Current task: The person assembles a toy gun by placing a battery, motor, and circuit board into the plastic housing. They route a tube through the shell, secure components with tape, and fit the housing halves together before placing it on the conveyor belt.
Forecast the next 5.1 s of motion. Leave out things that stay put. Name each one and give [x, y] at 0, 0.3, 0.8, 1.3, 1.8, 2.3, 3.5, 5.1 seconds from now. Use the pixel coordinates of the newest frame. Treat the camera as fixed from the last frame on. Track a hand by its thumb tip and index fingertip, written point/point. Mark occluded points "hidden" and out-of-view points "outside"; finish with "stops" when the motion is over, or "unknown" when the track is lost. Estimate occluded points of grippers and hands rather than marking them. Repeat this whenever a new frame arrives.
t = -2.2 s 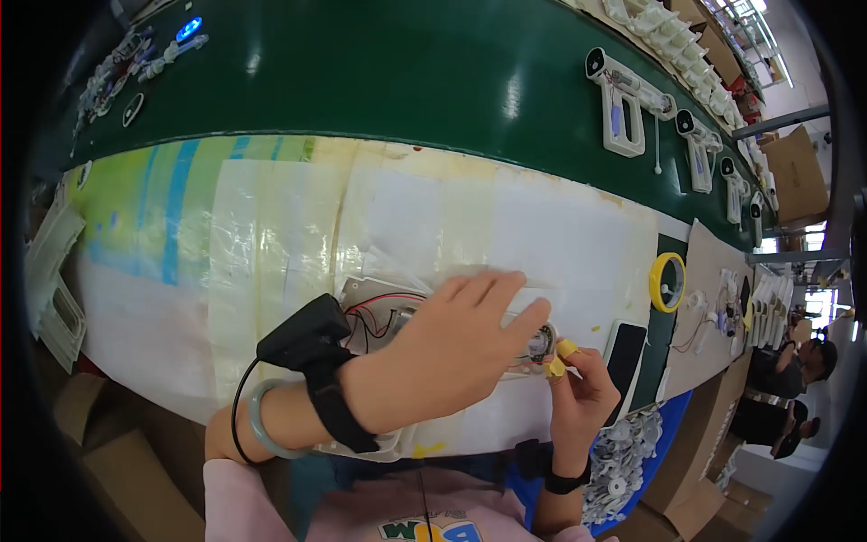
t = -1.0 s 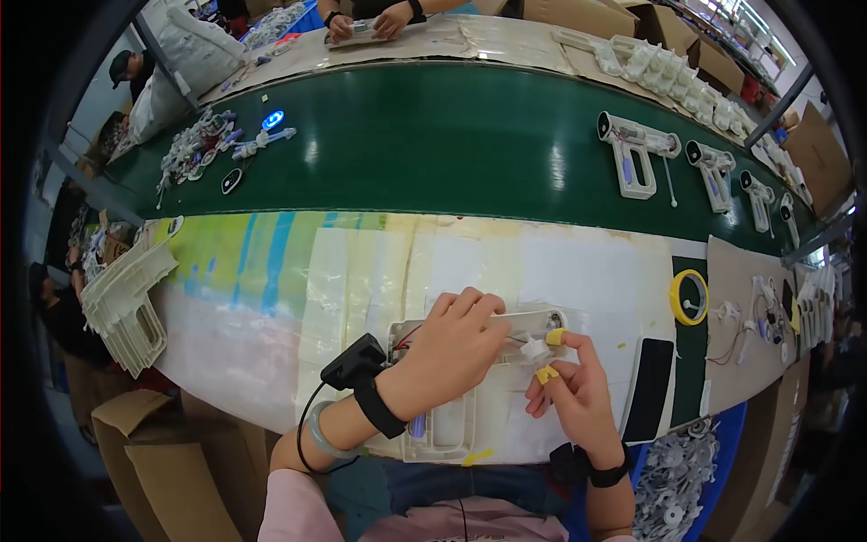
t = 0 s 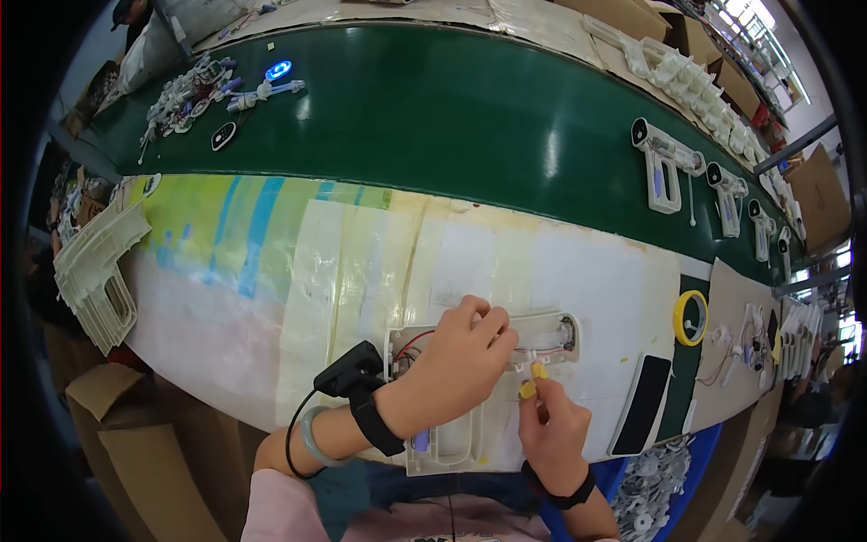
left hand: [497, 356]/[502, 344] [490, 361]/[498, 347] [495, 357]/[501, 346] [422, 341]/[425, 324] [464, 392]/[445, 388] [471, 383]/[456, 376] [474, 370]/[458, 368] [493, 340]/[494, 327]
right hand: [528, 393]/[533, 384] [530, 405]/[533, 389] [523, 409]/[530, 377] [539, 393]/[539, 376] [506, 440]/[522, 442] [535, 392]/[561, 363] [552, 377]/[546, 368] [543, 353]/[538, 335]

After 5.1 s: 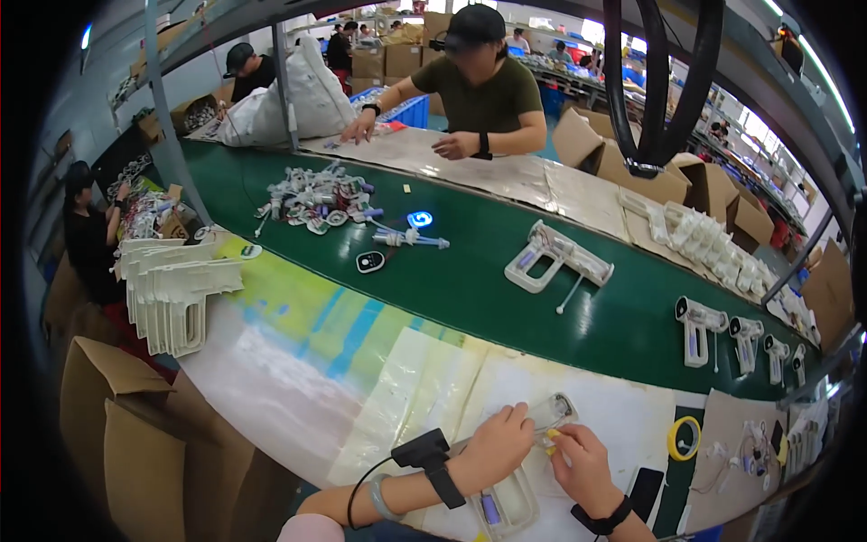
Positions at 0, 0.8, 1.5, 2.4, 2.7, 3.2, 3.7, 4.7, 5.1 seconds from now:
white toy gun housing with motor and battery: [507, 454] [481, 459] [469, 460] [465, 459] [466, 457] [467, 453] [473, 455] [470, 457] [577, 412]
left hand: [519, 442]/[521, 432] [507, 445]/[518, 420] [487, 464]/[492, 436] [462, 474]/[459, 468] [467, 461]/[470, 445] [443, 458]/[440, 439] [437, 449]/[442, 441] [414, 481]/[404, 458] [403, 484]/[392, 454]
right hand: [554, 453]/[552, 438] [542, 464]/[538, 452] [533, 478]/[527, 464] [482, 503]/[503, 498] [480, 507]/[503, 497] [470, 499]/[495, 490] [482, 493]/[498, 486] [467, 516]/[487, 516] [581, 461]/[597, 466]

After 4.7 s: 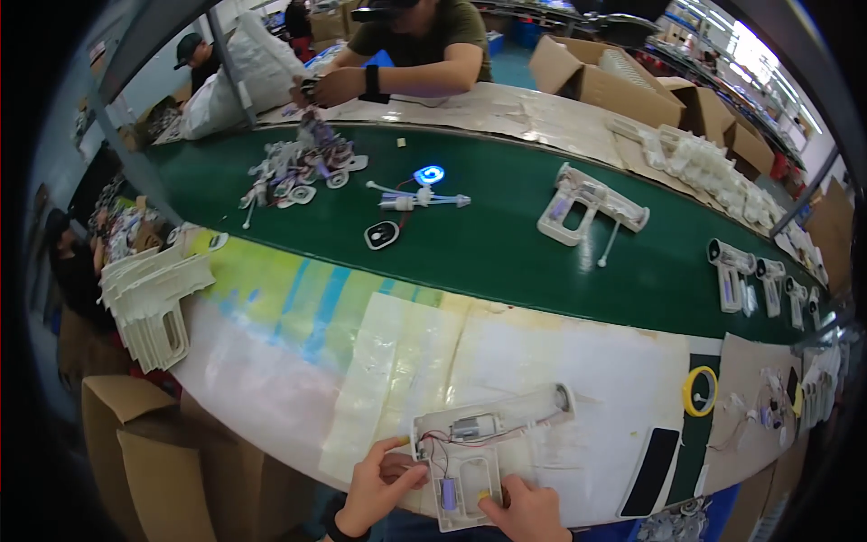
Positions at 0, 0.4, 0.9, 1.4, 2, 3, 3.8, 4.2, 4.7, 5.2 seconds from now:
white toy gun housing with motor and battery: [474, 440] [588, 377] [670, 279] [669, 259] stops
empty white toy gun shell half: [163, 295] [163, 295] [163, 295] [147, 299] [152, 298] [477, 427] [493, 426] [488, 425] [486, 423] [479, 421]
wired circuit board, motor, battery and LED assembly: [405, 203] [405, 203] [405, 203] [405, 203] [405, 203] [416, 226] [440, 231] [436, 231] [438, 232] [442, 233]
left hand: [419, 471]/[405, 445] [408, 475]/[391, 444] [378, 474]/[367, 463] [148, 318]/[125, 298] [131, 288]/[130, 285] [424, 421]/[425, 403] [448, 410]/[448, 392] [440, 414]/[444, 398] [436, 413]/[440, 400] [430, 411]/[433, 399]
right hand: [480, 503]/[501, 499] [597, 430]/[615, 433] [671, 300]/[681, 306] [671, 276]/[678, 277] [628, 278]/[633, 277] [459, 216]/[462, 226] [482, 258]/[487, 252] [483, 265]/[484, 256] stops

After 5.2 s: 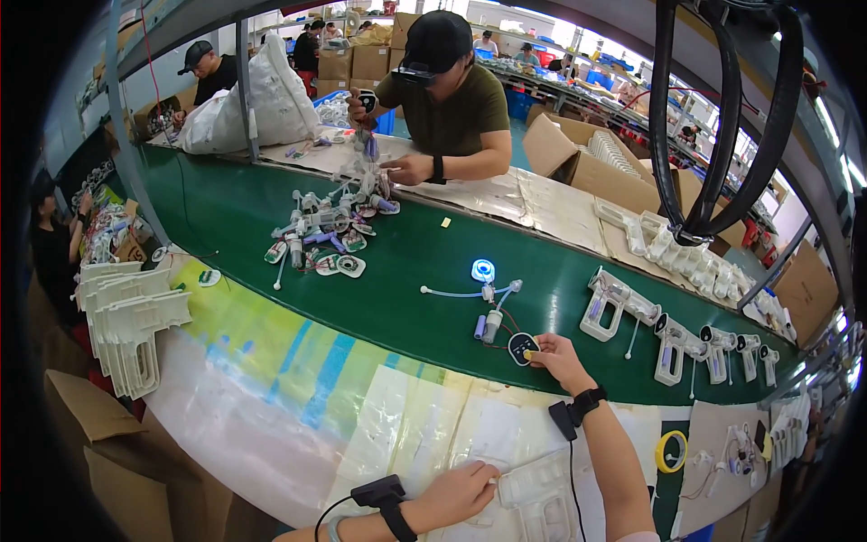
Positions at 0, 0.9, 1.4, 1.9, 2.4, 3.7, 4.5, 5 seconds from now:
empty white toy gun shell half: [539, 492] [530, 489] [525, 488] [520, 488] [518, 486] [526, 477] stops
wired circuit board, motor, battery and LED assembly: [494, 321] [497, 323] [496, 322] [498, 322] [501, 323] [447, 397] [375, 451] [352, 447]
left hand: [494, 488]/[495, 477] [485, 485]/[487, 476] [479, 484]/[480, 473] [474, 479]/[473, 470] [471, 477]/[470, 468] [491, 325]/[470, 275] [333, 317]/[339, 304] [232, 366]/[240, 354]
right hand: [528, 355]/[528, 344] [532, 355]/[532, 344] [532, 354]/[533, 345] [529, 350]/[530, 343] [532, 342]/[532, 344] [530, 258]/[505, 276] [493, 342]/[484, 336] [350, 401]/[372, 405]

